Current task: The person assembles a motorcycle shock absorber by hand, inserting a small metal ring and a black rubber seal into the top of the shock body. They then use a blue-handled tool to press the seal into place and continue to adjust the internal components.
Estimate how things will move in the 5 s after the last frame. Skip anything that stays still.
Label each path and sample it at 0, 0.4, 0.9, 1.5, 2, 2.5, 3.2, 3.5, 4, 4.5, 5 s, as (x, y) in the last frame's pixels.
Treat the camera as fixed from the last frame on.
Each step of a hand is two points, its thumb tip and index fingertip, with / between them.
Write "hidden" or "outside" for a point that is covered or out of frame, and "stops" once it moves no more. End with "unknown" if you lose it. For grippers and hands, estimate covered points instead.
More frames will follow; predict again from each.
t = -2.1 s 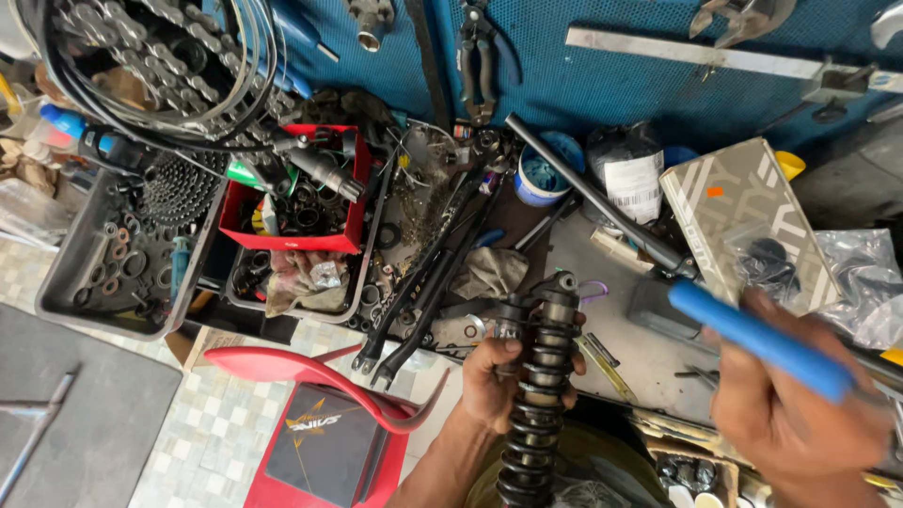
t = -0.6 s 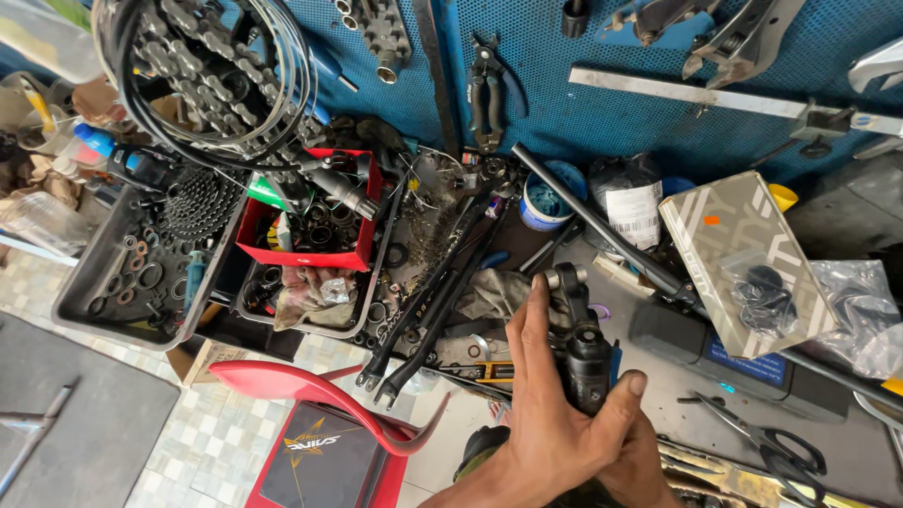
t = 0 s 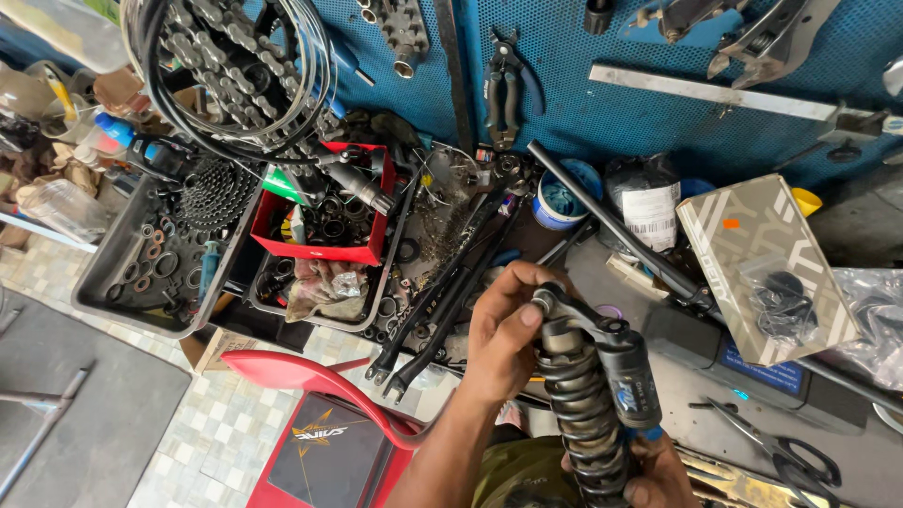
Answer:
black coil-spring shock absorber: (590, 395) (592, 401) (592, 397) (578, 345) (582, 353) (578, 392) (589, 375) (594, 374) (598, 374) (594, 368) (561, 382)
blue T-handle hex key: (649, 435) (645, 445) (624, 419) (626, 328) stops
small metal bushing: (543, 299) (543, 299) (543, 299) (543, 299) (618, 337) (643, 334) (631, 340) (633, 347) (634, 351) (627, 342) (672, 348)
left hand: (530, 313)/(554, 289) (547, 316)/(557, 296) (591, 352)/(560, 283) (612, 365)/(562, 294) (609, 368)/(563, 307) (607, 379)/(577, 301) (632, 400)/(580, 316) (639, 397)/(580, 315) (639, 396)/(584, 317) (630, 383)/(582, 312) (582, 344)/(553, 284)
right hand: (626, 477)/(595, 413) (618, 489)/(587, 421) (625, 463)/(582, 406) (634, 349)/(643, 320) (615, 345)/(638, 320) (647, 358)/(673, 324) (629, 360)/(661, 328) (627, 363)/(660, 334) (631, 367)/(660, 342) (623, 361)/(651, 338) (687, 377)/(696, 346)

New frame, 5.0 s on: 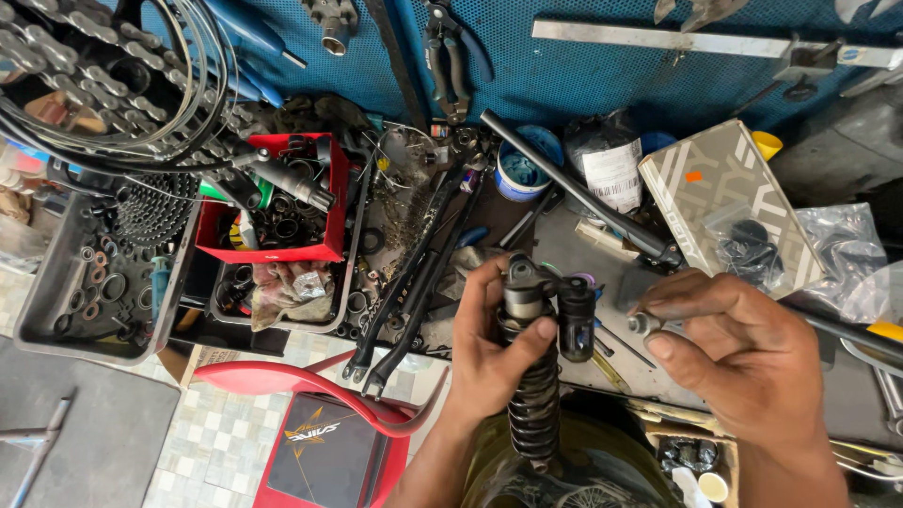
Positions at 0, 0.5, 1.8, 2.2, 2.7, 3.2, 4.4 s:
black coil-spring shock absorber: (535, 367) (556, 361) (531, 339) (547, 335) (544, 333) (546, 328) (571, 338)
small metal bushing: (642, 323) (680, 320) hidden hidden hidden hidden (635, 297)
thin green metal shim strip: (547, 267) (547, 267) hidden hidden hidden (571, 269) (567, 274)
left hand: (552, 325)/(517, 264) (538, 331)/(536, 265) (498, 272)/(505, 274) (538, 282)/(531, 269) (552, 298)/(519, 269) (537, 287)/(501, 248) (563, 266)/(563, 268)
right hand: (661, 348)/(668, 316) (695, 342)/(703, 316) (574, 309)/(591, 300) (581, 297)/(591, 287) (580, 307)/(582, 280) (580, 285)/(589, 277) (601, 301)/(594, 295)

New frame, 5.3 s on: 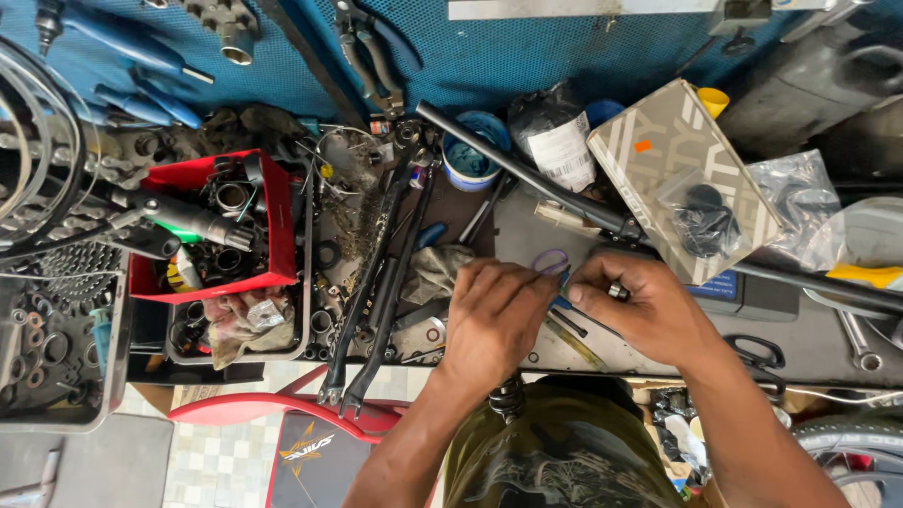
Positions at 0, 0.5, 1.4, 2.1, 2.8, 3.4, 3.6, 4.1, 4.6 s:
small metal bushing: (618, 291) (636, 284) (537, 273) (537, 274) (534, 283) (539, 283) (540, 285) (541, 293) (545, 294)
thin green metal shim strip: (509, 265) (508, 263) (526, 269) (531, 275) (530, 289) (532, 283) (534, 286) (535, 293) hidden
left hand: (546, 296)/(551, 280) (511, 272)/(511, 255) (523, 279)/(525, 263) (531, 286)/(529, 262) (520, 278)/(528, 273) (527, 298)/(524, 276) (531, 299)/(530, 278) (526, 304)/(527, 284) (529, 310)/(533, 290)
right hand: (576, 296)/(578, 296) (621, 296)/(612, 269) (551, 288)/(545, 261) (545, 290)/(550, 247) (540, 296)/(547, 253) (542, 301)/(550, 257) (544, 303)/(552, 260) (549, 309)/(554, 279) (548, 314)/(549, 285)

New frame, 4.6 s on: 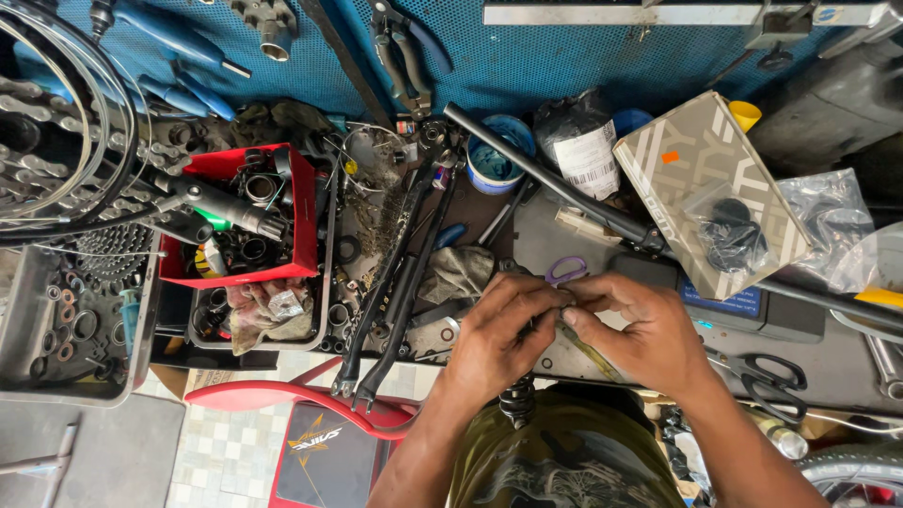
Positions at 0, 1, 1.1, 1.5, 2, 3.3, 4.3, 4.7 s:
small metal bushing: (570, 300) (579, 303) (581, 306) (584, 313) (582, 318) (566, 325) (573, 338) (570, 333)
thin green metal shim strip: hidden hidden hidden hidden (575, 323) (561, 324) (568, 340) (567, 334)
left hand: (553, 314)/(559, 295) (567, 322)/(560, 313) (569, 325)/(562, 313) (571, 335)/(568, 321) (565, 339)/(565, 318) (554, 332)/(555, 313) (561, 349)/(560, 327) (567, 357)/(561, 332)
right hand: (570, 320)/(573, 291) (586, 321)/(587, 297) (588, 323)/(590, 299) (591, 332)/(598, 308) (588, 334)/(601, 320) (566, 338)/(581, 321) (585, 354)/(581, 319) (584, 354)/(592, 330)

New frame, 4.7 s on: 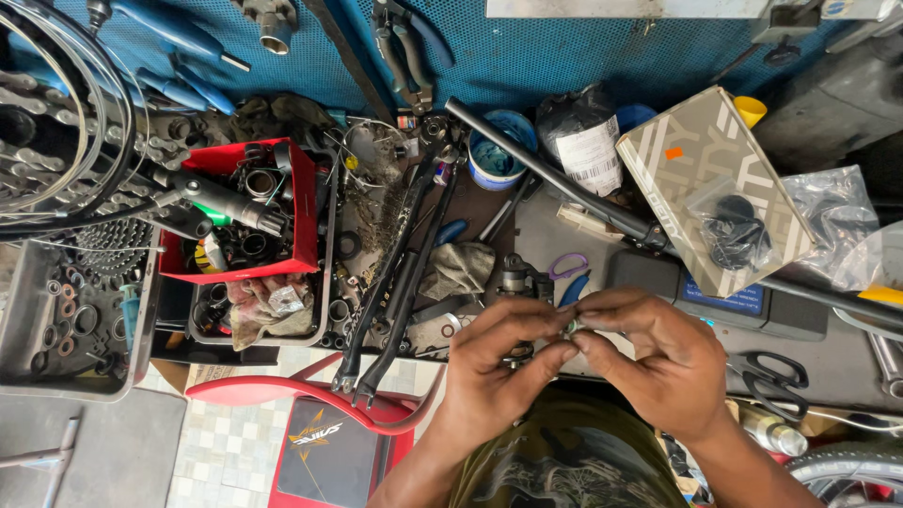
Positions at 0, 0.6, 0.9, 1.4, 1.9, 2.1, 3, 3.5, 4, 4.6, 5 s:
small metal bushing: (571, 327) (572, 329) (571, 328) (588, 316) (575, 314) (589, 311) hidden hidden hidden hidden hidden
thin green metal shim strip: (569, 329) (565, 327) (565, 331) (571, 327) (571, 293) (568, 299) (557, 318) (547, 300) (536, 283) (539, 289) (543, 297)
black-handled scissors: (755, 374) (755, 374) (755, 374) (755, 374) (755, 374) (755, 374) (755, 374) (749, 368) (729, 385) (613, 322) (614, 330)
left hand: (569, 352)/(562, 327) (555, 345)/(550, 317) (555, 350)/(550, 317) (554, 328)/(552, 302) (553, 313)/(549, 281) (560, 319)/(562, 286) (550, 315)/(544, 311) (546, 303)/(541, 302) (536, 287)/(537, 294) (536, 299)/(529, 310) (539, 307)/(532, 316)
right hand: (585, 349)/(593, 325) (570, 343)/(597, 317) (577, 343)/(583, 313) (607, 324)/(590, 306) (585, 329)/(583, 310) (596, 322)/(586, 321) (616, 360)/(624, 345) (778, 402)/(770, 355) (714, 416)/(717, 377) (616, 355)/(606, 306) (606, 365)/(595, 319)

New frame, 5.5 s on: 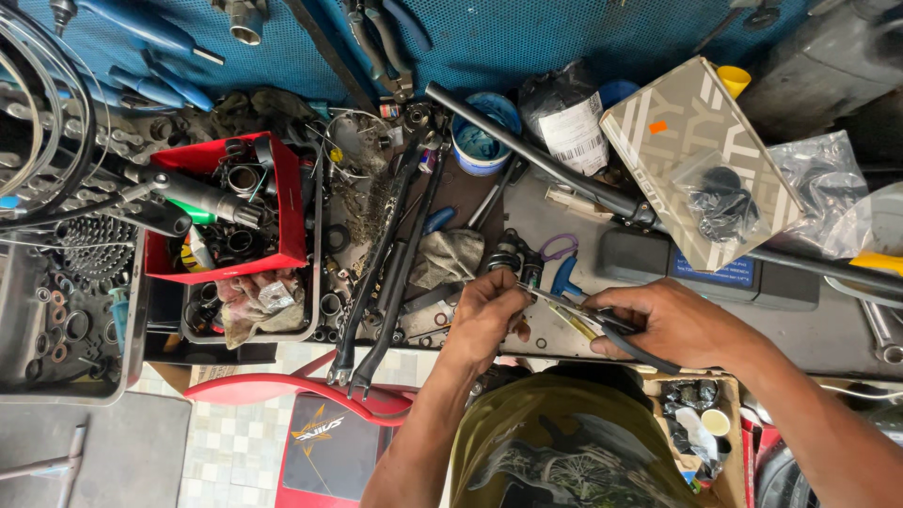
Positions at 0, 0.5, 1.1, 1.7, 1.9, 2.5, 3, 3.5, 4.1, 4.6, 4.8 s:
thin green metal shim strip: (523, 286) (541, 290) (555, 295) (537, 251) (542, 260) hidden hidden hidden hidden hidden hidden
black-handled scissors: (597, 317) (605, 325) (616, 334) (720, 348) (728, 334) stops
left hand: (525, 295)/(516, 305) (531, 303)/(531, 283) (551, 296)/(552, 292) (525, 253)/(530, 242) (529, 265)/(534, 253) (546, 309)/(551, 297) (552, 304)/(560, 296) (551, 314)/(558, 294) (541, 323)/(543, 307) stops
right hand: (591, 354)/(583, 308) (595, 355)/(589, 314) (606, 364)/(601, 320) (731, 379)/(738, 351) (744, 361)/(743, 334) (565, 335)/(549, 291) (564, 320)/(574, 306) (566, 320)/(578, 298) (561, 331)/(576, 306) (552, 343)/(562, 318) (550, 335)/(564, 317)

